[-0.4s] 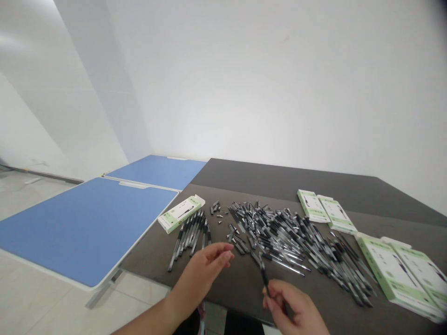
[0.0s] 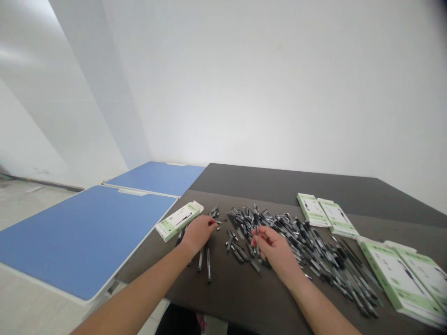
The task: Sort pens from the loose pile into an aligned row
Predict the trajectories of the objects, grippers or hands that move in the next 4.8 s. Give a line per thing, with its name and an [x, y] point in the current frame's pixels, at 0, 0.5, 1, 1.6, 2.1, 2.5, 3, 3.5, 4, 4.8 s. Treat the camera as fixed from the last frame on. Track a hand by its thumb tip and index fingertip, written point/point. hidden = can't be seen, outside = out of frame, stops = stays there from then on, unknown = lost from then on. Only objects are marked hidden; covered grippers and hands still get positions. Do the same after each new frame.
clear pen with black grip: [257, 237] [254, 246] [247, 253] [247, 251] [249, 251] [250, 251] [251, 252] [250, 256] [259, 245] [260, 242]
left hand: [217, 225]/[217, 227] [225, 225]/[227, 227] [228, 226]/[230, 224] [234, 233]/[237, 234] [235, 235]/[241, 235] [237, 234]/[243, 236] [239, 237]/[244, 239] [241, 237]/[247, 242] [215, 211]/[216, 211] [229, 209]/[231, 208]
right hand: [255, 237]/[252, 236] [254, 250]/[251, 250] [249, 261]/[246, 267] [249, 253]/[242, 259] [251, 250]/[245, 256] [249, 250]/[244, 252] [248, 256]/[245, 256] [248, 254]/[245, 263] [259, 238]/[252, 245] [260, 238]/[253, 246]

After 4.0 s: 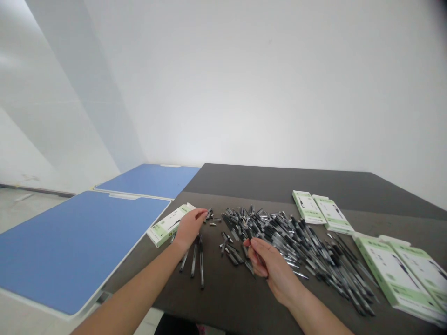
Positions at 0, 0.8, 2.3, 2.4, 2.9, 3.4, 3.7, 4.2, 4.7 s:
clear pen with black grip: [252, 248] [254, 244] [231, 257] [224, 257] [204, 261] stops
clear pen with black grip: hidden hidden hidden hidden hidden hidden [283, 266] [263, 241] [264, 236]
left hand: [208, 214]/[210, 213] [222, 211]/[224, 209] [201, 273]/[211, 263] [200, 281]/[210, 272] [193, 270]/[203, 260] [204, 276]/[216, 265] [208, 271]/[218, 261] [205, 237]/[210, 230] [224, 220]/[223, 222]
right hand: [252, 240]/[246, 247] [253, 240]/[246, 249] [231, 261]/[224, 259] [225, 261]/[220, 255] [205, 249]/[207, 244] [275, 267]/[275, 274] [288, 275]/[283, 279] [261, 243]/[262, 250] [262, 236]/[262, 245]

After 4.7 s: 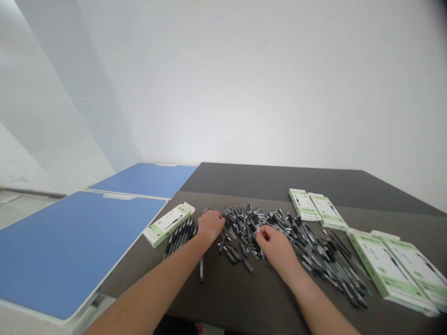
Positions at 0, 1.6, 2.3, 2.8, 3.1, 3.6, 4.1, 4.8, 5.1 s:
clear pen with black grip: [261, 234] [257, 235] [243, 247] [237, 255] [237, 255] [241, 247] [241, 247] [240, 251] [237, 258]
thin pen refill: hidden hidden [213, 209] [210, 219] [216, 223] hidden hidden hidden hidden
right hand: [259, 234]/[260, 242] [255, 237]/[257, 246] [245, 250]/[244, 256] [239, 260]/[238, 267] [239, 258]/[239, 263] [241, 252]/[240, 259] [241, 253]/[241, 260] [241, 256]/[240, 263] [240, 263]/[237, 267]

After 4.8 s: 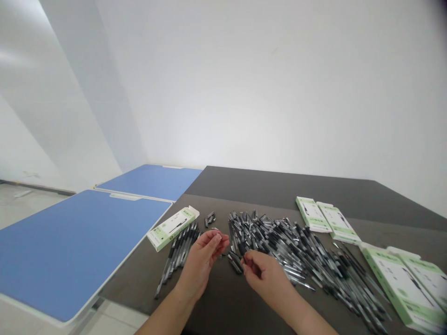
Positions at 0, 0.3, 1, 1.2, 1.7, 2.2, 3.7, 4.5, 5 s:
clear pen with black grip: [247, 261] [242, 267] [240, 259] [241, 259] [242, 261] [245, 268] [243, 263] [239, 258] [223, 264]
thin pen refill: hidden hidden hidden hidden hidden hidden [213, 251] [189, 255] [197, 252]
left hand: [221, 238]/[221, 234] [219, 239]/[218, 237] [224, 244]/[226, 243] [223, 245]/[227, 243] [226, 246]/[231, 246] [227, 247]/[233, 248] [216, 257]/[220, 249] [195, 258]/[200, 244] [201, 250]/[208, 240]
right hand: [247, 266]/[246, 274] [246, 274]/[243, 278] [245, 267]/[238, 266] [243, 261]/[235, 261] [237, 267]/[237, 263] [240, 260]/[233, 272] [242, 264]/[235, 265] [242, 262]/[233, 257] [231, 267]/[224, 249]

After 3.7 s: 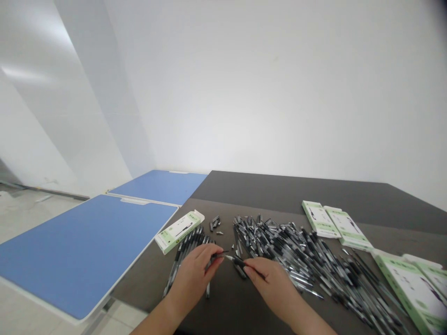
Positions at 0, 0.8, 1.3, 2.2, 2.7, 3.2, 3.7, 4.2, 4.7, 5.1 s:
clear pen with black grip: [247, 267] [244, 262] [228, 268] [225, 272] stops
clear pen with black grip: hidden hidden hidden hidden hidden hidden [245, 262] [254, 261] stops
thin pen refill: [218, 254] [195, 258] [202, 255] hidden hidden hidden [217, 263] [219, 235] [221, 239] [221, 239]
left hand: [221, 260]/[225, 252] [200, 261]/[206, 247] [206, 254]/[213, 244] [209, 260]/[217, 251] [214, 268]/[220, 255] [213, 266]/[220, 256] [221, 261]/[227, 254] [209, 230]/[212, 231] stops
right hand: [247, 268]/[240, 269] [247, 266]/[238, 262] [236, 271]/[229, 253] [287, 265]/[288, 270] [270, 256]/[265, 259] [269, 271]/[267, 275] [254, 274]/[254, 281] [250, 256]/[249, 272] [247, 262]/[248, 276] [247, 262]/[248, 276]

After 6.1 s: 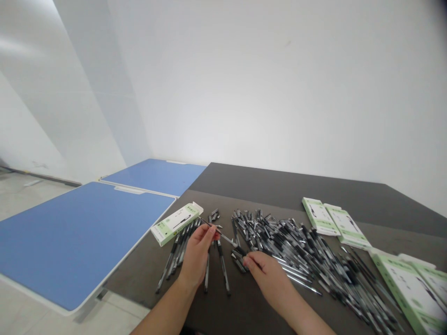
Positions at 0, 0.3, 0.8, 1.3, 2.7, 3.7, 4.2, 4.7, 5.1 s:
clear pen with black grip: [250, 260] [253, 254] [258, 252] [257, 251] [255, 256] [255, 256] [260, 261] [260, 262] [253, 260]
left hand: [218, 231]/[220, 232] [222, 232]/[224, 225] [212, 226]/[213, 229] [223, 226]/[224, 230] [243, 236]/[246, 237] [241, 238]/[246, 238] [215, 228]/[216, 231] [214, 239]/[213, 240] [223, 231]/[223, 224]
right hand: [246, 258]/[245, 271] [249, 253]/[245, 263] [255, 246]/[249, 256] [256, 245]/[249, 254] [248, 256]/[242, 255] [247, 255]/[243, 254] [256, 247]/[248, 254] [253, 249]/[246, 255] [246, 253]/[241, 259]

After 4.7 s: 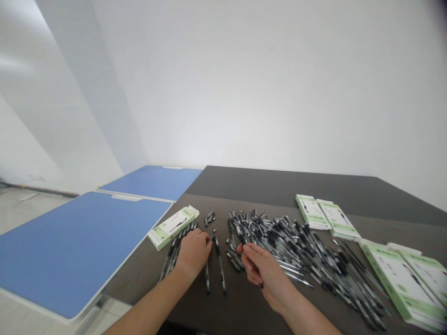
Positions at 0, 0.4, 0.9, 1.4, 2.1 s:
clear pen with black grip: [251, 259] [245, 257] [243, 261] [242, 262] hidden
left hand: [210, 240]/[209, 242] [216, 231]/[217, 225] [222, 239]/[222, 239] [231, 246]/[233, 246] [184, 264]/[190, 254]
right hand: [245, 247]/[239, 254] [238, 251]/[234, 258] [233, 260]/[231, 269] [233, 259]/[230, 269] unknown

